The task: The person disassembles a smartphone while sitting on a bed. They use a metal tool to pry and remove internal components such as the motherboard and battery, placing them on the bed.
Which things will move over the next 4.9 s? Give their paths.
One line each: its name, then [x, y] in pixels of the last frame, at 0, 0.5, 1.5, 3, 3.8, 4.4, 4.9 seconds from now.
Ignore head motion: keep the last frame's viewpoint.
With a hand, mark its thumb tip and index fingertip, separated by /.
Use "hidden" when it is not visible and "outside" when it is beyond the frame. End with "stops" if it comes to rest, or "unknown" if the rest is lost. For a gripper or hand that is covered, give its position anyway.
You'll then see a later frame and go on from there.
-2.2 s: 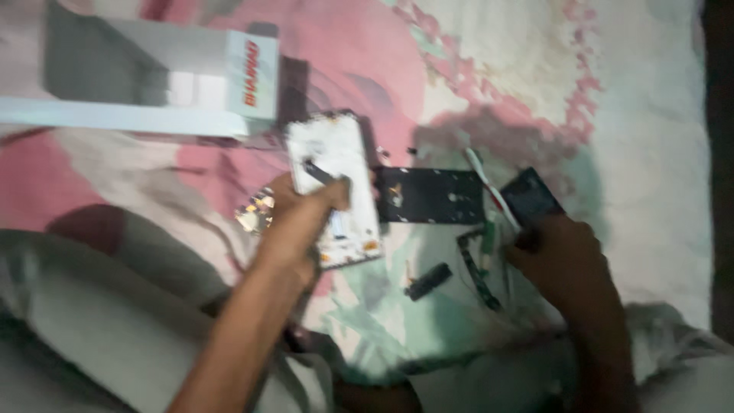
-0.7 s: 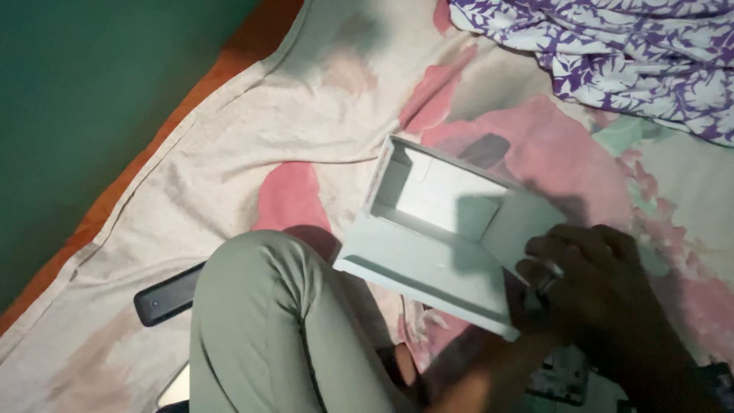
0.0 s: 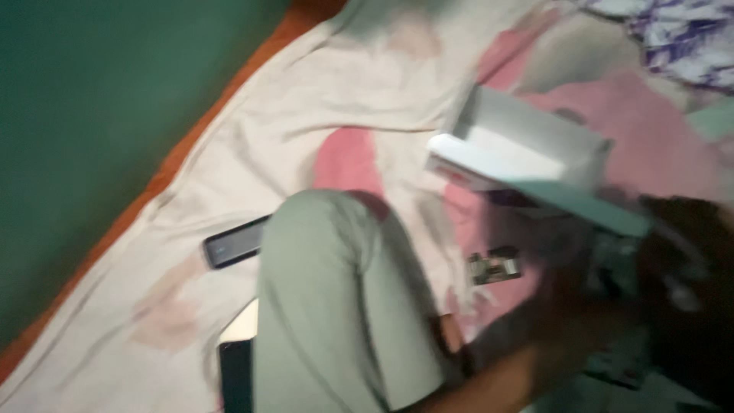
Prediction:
white phone frame with display: [616, 310] [606, 288] [515, 236] [505, 221] [504, 227] [609, 302] hidden
black phone back cover: [684, 352] [684, 352] [610, 359] [655, 340] stops
left hand: [624, 286]/[616, 274] [609, 274]/[604, 262] [505, 270]/[545, 231] [504, 256]/[534, 209] [529, 252]/[530, 219] [637, 311]/[627, 300] [517, 306]/[519, 271]
right hand: [623, 278]/[615, 234] [674, 376]/[709, 319] [589, 408]/[616, 341] outside outside [643, 363]/[628, 328] [526, 317]/[507, 295]

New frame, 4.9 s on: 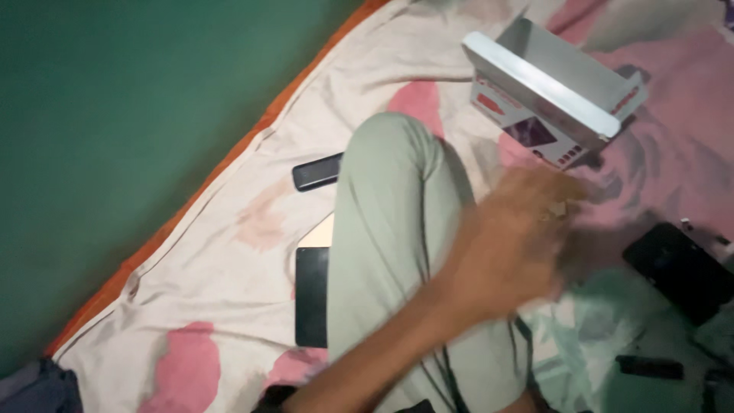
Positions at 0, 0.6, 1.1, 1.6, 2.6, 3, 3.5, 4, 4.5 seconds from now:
black glossy phone screen: [313, 296] [317, 273] [234, 265] [224, 272] stops
gold smartphone: [320, 234] [320, 234] [320, 234] [324, 234] [328, 313] hidden hidden hidden hidden
left hand: [556, 234]/[560, 201] [353, 290]/[300, 231] [276, 275]/[225, 211] [350, 235]/[333, 204] [369, 275]/[358, 251] [327, 197]/[328, 157] [312, 166]/[303, 126] [292, 145]/[278, 105] [328, 105]/[323, 36]
right hand: [571, 276]/[554, 258] [514, 263]/[495, 252] [501, 215]/[481, 213] [491, 200]/[466, 211] [502, 218]/[493, 221] outside outside outside outside

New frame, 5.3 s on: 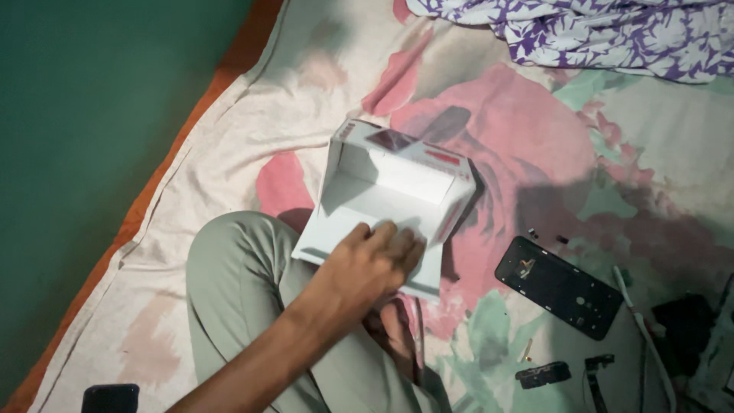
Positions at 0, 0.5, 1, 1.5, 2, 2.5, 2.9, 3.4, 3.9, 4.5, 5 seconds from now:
white phone frame with display: [720, 344] outside outside outside outside outside outside outside [626, 318] [534, 325] [535, 333]
open white cardboard box: [388, 201] [335, 140] stops
black phone back cover: [559, 288] [559, 288] [559, 288] [559, 288] [557, 290] [503, 254] [462, 208] [516, 268] [498, 258] stops
left hand: [387, 272]/[410, 241] [306, 190]/[327, 156] [438, 292]/[449, 276] [460, 319]/[469, 315] [499, 297]/[557, 254] [462, 265]/[499, 199] [425, 236]/[453, 164] [486, 286]/[540, 235] [574, 349]/[576, 292] [547, 299]/[586, 316] [556, 313]/[583, 328]
right hand: [627, 187]/[620, 172] [705, 316]/[704, 303] outside outside outside outside outside [724, 398]/outside [612, 355]/[624, 320] [542, 345]/[538, 325] [551, 333]/[544, 316]

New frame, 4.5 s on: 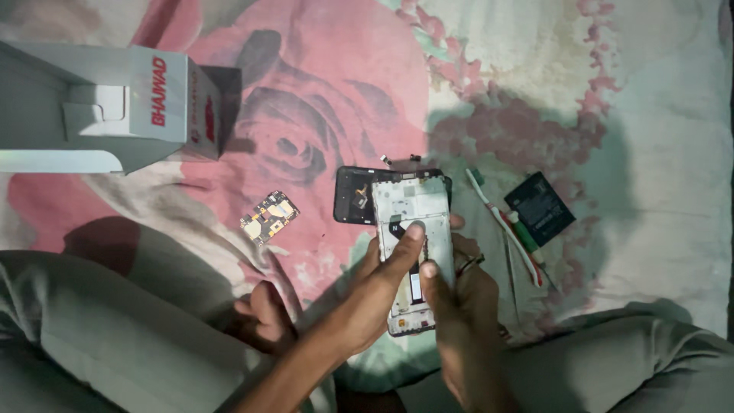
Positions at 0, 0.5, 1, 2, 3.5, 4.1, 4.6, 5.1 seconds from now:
white phone frame with display: [414, 252] [419, 258] [410, 246] [393, 223] [383, 212] [379, 210] [381, 215] [380, 217]
thin metal tool: [510, 266] [510, 266] [510, 266] [511, 256] [499, 284] [408, 247] [403, 243] [401, 245]
left hand: [414, 224]/[456, 226] [426, 235]/[457, 237] [409, 220]/[451, 224] [367, 181]/[432, 206] [333, 169]/[415, 174] [325, 171]/[408, 176] [332, 174]/[418, 173] [331, 177]/[414, 184]
right hand: [426, 268]/[422, 249] [434, 252]/[428, 237] [422, 258]/[421, 240] [498, 271]/[523, 285] [473, 262]/[464, 265] [427, 288]/[418, 246] [421, 295]/[412, 247] [423, 298]/[413, 246]

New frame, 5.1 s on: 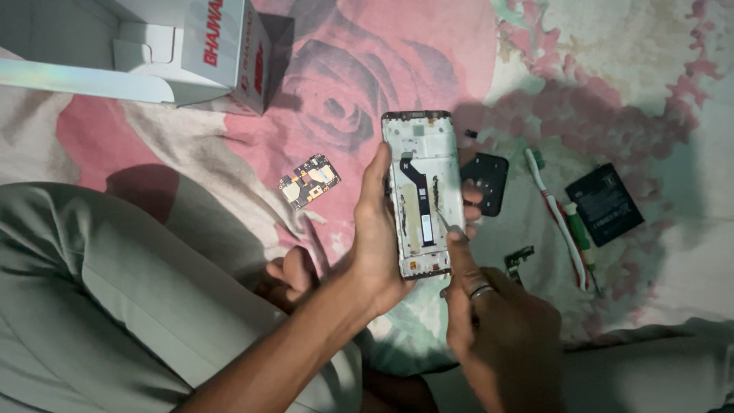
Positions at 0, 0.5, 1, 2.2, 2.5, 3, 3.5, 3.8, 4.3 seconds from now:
white phone frame with display: [423, 195] [421, 200] [415, 199] [409, 199] [408, 200] [424, 197] [433, 198] [435, 201] [429, 205]
thin metal tool: [446, 226] [442, 227] [436, 223] [430, 221] [430, 219] [465, 246] [477, 243] [472, 238] [462, 238]
left hand: [376, 146]/[463, 164] [378, 154]/[465, 168] [375, 152]/[463, 169] [366, 152]/[453, 168] [367, 155]/[454, 172] [384, 145]/[471, 170] [403, 138]/[483, 184] [409, 140]/[481, 187] [432, 161]/[472, 196]
right hand: [458, 286]/[454, 230] [451, 284]/[446, 234] [449, 276]/[443, 229] [446, 274]/[436, 226] [448, 270]/[435, 222] [460, 257]/[463, 218] [486, 263]/[488, 239] [492, 265]/[488, 244] [494, 268]/[481, 250]

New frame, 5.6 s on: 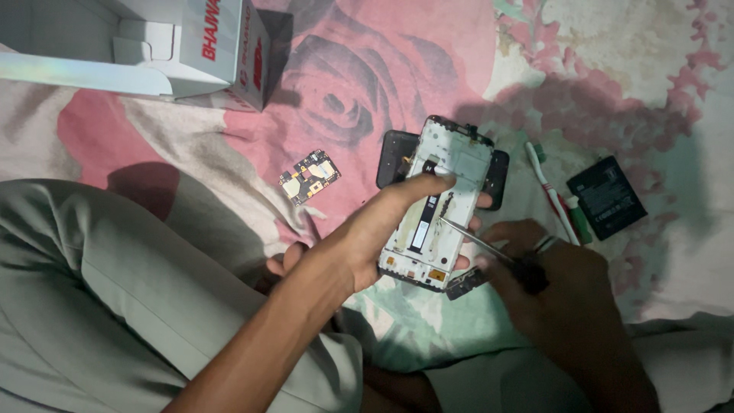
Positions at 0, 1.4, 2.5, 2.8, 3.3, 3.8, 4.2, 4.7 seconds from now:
white phone frame with display: [436, 204] [439, 207] [442, 213] [441, 213] [438, 207] [416, 182] [430, 165] [421, 175]
thin metal tool: [481, 243] [485, 242] [478, 239] [489, 246] [502, 219] [507, 212] [489, 224] [485, 238]
left hand: [447, 181]/[487, 201] [450, 189]/[488, 209] [457, 195]/[492, 216] [454, 195]/[490, 217] [452, 199]/[469, 209] [412, 195]/[405, 151] [428, 212]/[450, 165] [444, 234]/[441, 227]
right hand: [487, 259]/[492, 239] [491, 260]/[503, 235] [494, 255]/[502, 256] [489, 259]/[501, 251] [518, 242]/[517, 221] [521, 230]/[523, 220] [508, 239]/[507, 229] [504, 254]/[499, 245]

